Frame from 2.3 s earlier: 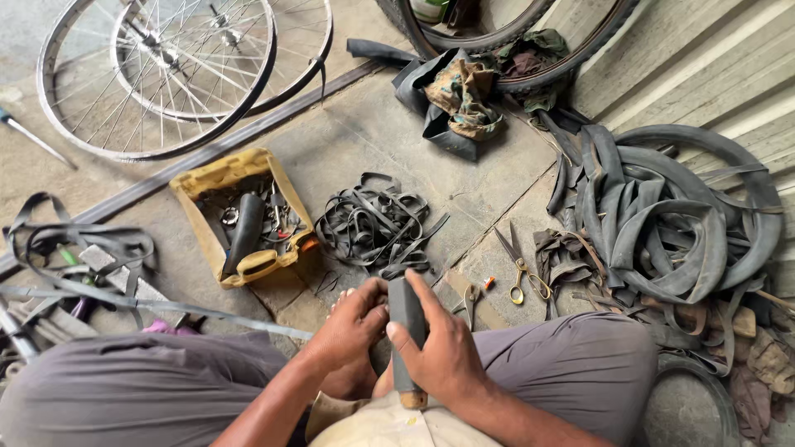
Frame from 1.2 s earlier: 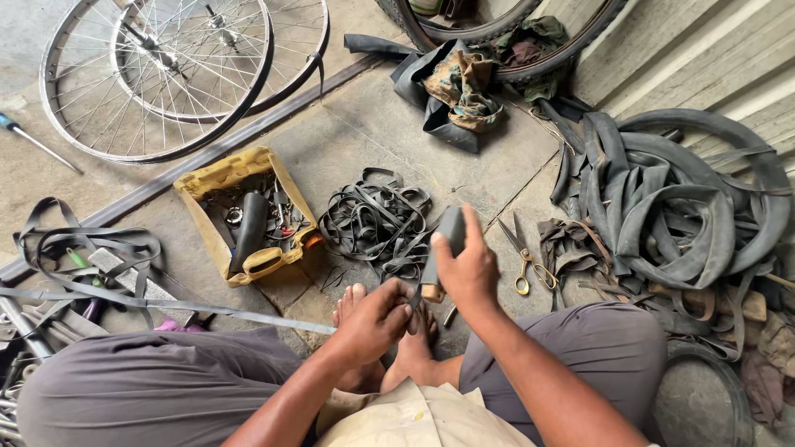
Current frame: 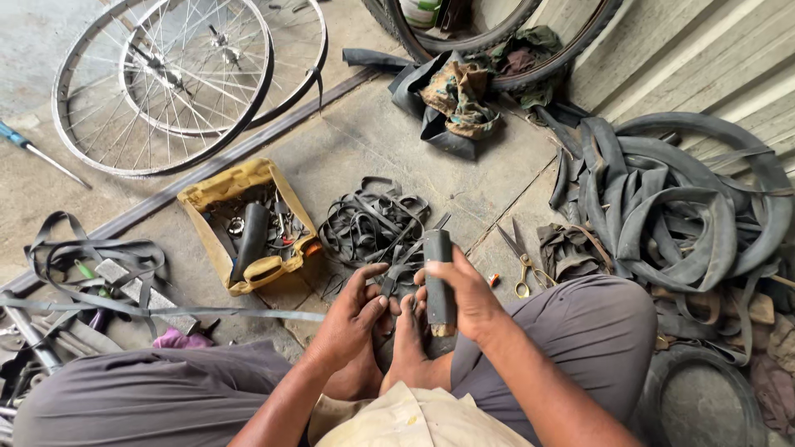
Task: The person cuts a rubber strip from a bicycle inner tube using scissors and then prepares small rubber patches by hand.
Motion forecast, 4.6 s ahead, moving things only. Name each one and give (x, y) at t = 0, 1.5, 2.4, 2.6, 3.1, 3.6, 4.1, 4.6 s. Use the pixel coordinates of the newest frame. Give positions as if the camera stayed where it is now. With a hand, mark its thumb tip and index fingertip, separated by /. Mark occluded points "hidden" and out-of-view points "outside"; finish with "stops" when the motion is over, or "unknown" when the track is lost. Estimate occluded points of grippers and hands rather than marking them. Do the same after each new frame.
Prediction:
sandpaper-wrapped wooden block: (439, 281) (412, 332) (414, 321) (429, 273) (438, 259) (439, 277) (425, 304) (411, 333)
left hand: (383, 298)/(389, 267) (387, 307)/(392, 300) (391, 297)/(399, 289) (402, 318)/(406, 301) (400, 315)/(407, 299) (395, 308)/(402, 296) stops
right hand: (431, 263)/(428, 246) (397, 317)/(419, 264) (409, 305)/(429, 260) (425, 252)/(447, 222) (433, 241)/(457, 213) (439, 251)/(468, 220) (420, 286)/(444, 243) (409, 317)/(427, 269)

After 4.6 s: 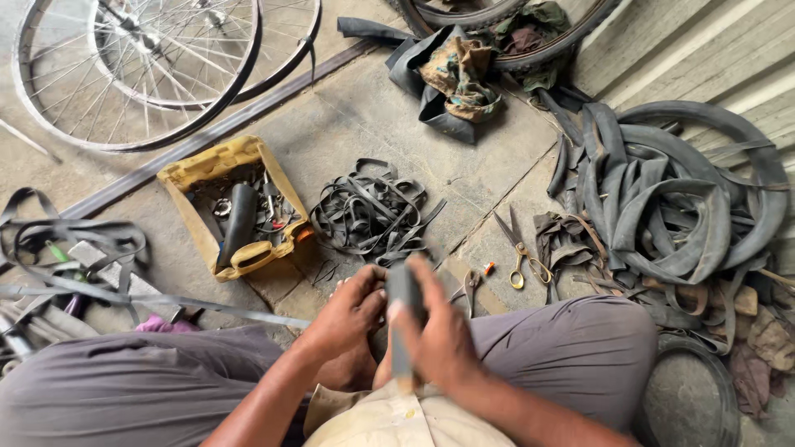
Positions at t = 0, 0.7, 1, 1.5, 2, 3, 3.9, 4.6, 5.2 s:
sandpaper-wrapped wooden block: (402, 323) (398, 292) (375, 303) (370, 313) stops
long thin rubber strip: (193, 302) (170, 306) (173, 306) (169, 310) (189, 307) (206, 293) (206, 287) (205, 286) (197, 291)
small glue tube with orange cap: (488, 268) (488, 268) (488, 268) (488, 268) (488, 268) (458, 240) (374, 236) (373, 236) (371, 244)
metal pliers: (468, 289) (468, 289) (468, 289) (468, 289) (468, 289) (468, 289) (456, 303) (425, 239) (400, 275)
left hand: (387, 295)/(393, 285) (314, 252)/(311, 241) (317, 266)/(314, 262) (331, 280)/(326, 276) (345, 288)/(347, 289) (358, 271)/(371, 266) (367, 266)/(364, 263) (371, 266)/(373, 266) (373, 267)/(375, 267)
right hand: (400, 308)/(419, 259) (399, 294)/(396, 269) (382, 308)/(380, 286) (372, 309)/(379, 306) (359, 288)/(380, 295) (453, 252)/(458, 243) (456, 267)/(479, 262) (425, 253)/(434, 252) (411, 295)/(404, 263)

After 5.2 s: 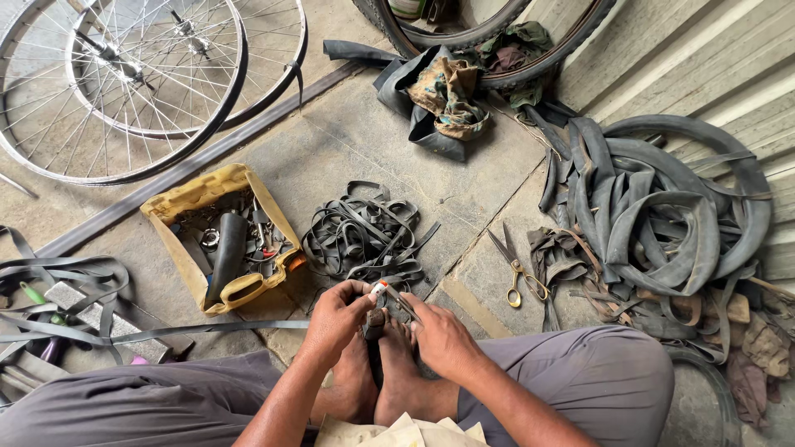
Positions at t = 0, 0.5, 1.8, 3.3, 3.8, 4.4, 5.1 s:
small glue tube with orange cap: (379, 288) (391, 285) (404, 265) (378, 311) (377, 312) (377, 309) (458, 291)
metal pliers: (402, 304) (411, 301) (415, 287) (400, 319) (401, 319) (400, 317) (472, 318)
left hand: (375, 296)/(376, 296) (363, 292)/(373, 286) (384, 324)/(390, 291) (373, 319)/(374, 330) (373, 320)/(375, 329) (372, 319)/(371, 328) (367, 320)/(367, 332)
right hand: (414, 325)/(406, 291) (415, 316)/(421, 307) (401, 310)/(403, 326) (416, 330)/(420, 316) (415, 327)/(422, 317) (419, 324)/(422, 313) (456, 310)/(468, 327)

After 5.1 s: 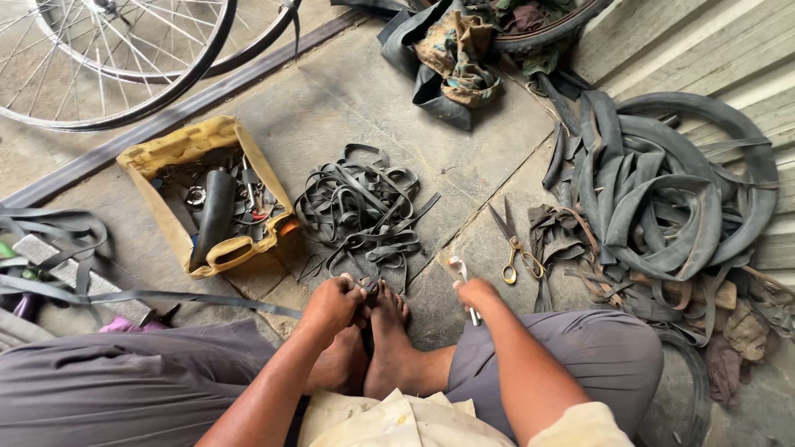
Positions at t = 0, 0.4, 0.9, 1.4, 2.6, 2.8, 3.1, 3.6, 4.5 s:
right hand: (451, 283)/(462, 300) (412, 285)/(403, 263) (399, 304)/(373, 282) (397, 298)/(374, 279) (400, 300)/(374, 280) (402, 303)/(375, 282) (403, 298)/(377, 278) (398, 306)/(372, 286) (399, 304)/(371, 279)

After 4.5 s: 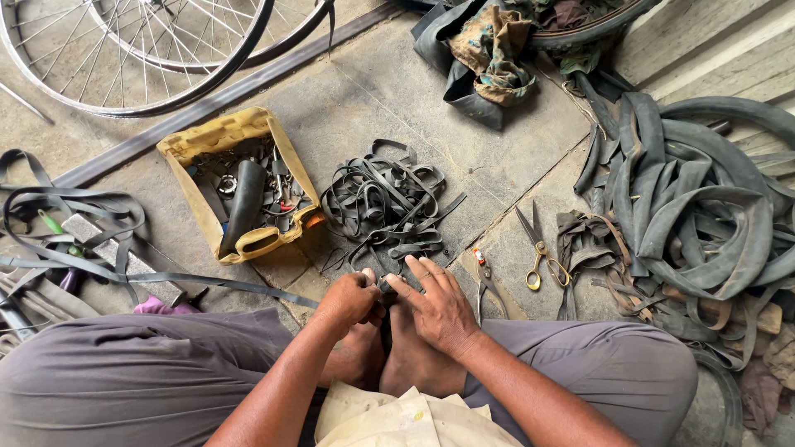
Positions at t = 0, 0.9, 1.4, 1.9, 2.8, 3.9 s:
small glue tube with orange cap: (479, 257) (479, 257) (480, 253) (454, 255) stops
left hand: (377, 289)/(379, 293) (377, 288)/(379, 295) (377, 269)/(378, 278) (378, 267)/(379, 277) (379, 270)/(379, 279) (381, 273)/(381, 282)
right hand: (417, 301)/(390, 275) (498, 250)/(502, 239) (476, 263)/(482, 255) (449, 266)/(460, 260) (452, 269)/(452, 262) (449, 267)/(453, 261)

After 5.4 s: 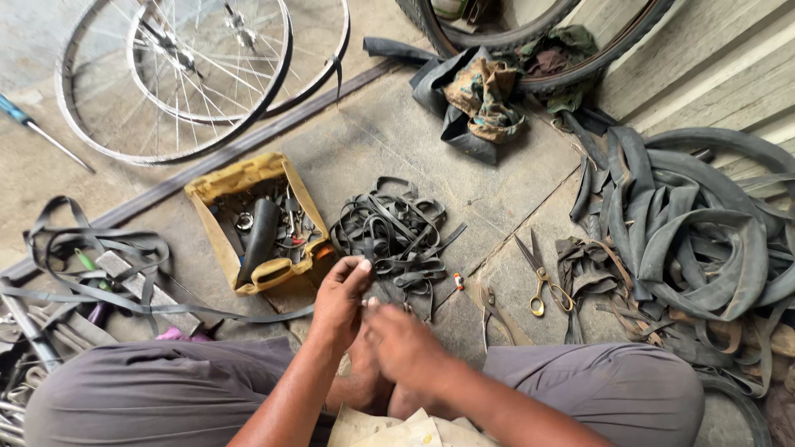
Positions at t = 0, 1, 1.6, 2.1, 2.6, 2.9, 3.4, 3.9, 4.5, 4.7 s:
long thin rubber strip: (205, 312) (202, 309) (203, 306) (215, 307) stops
left hand: (365, 266)/(367, 266) (356, 263)/(356, 258) (375, 268)/(378, 268) (397, 286)/(396, 280) (401, 286)/(400, 282) (404, 289)/(404, 289) (393, 291)/(400, 283) (396, 301)/(404, 296) stops
right hand: (375, 330)/(366, 311) (362, 371)/(355, 314) (404, 320)/(399, 316) (410, 283)/(401, 271) (413, 288)/(411, 277) (413, 293)/(413, 282) (430, 284)/(427, 276) (413, 299)/(416, 292) stops

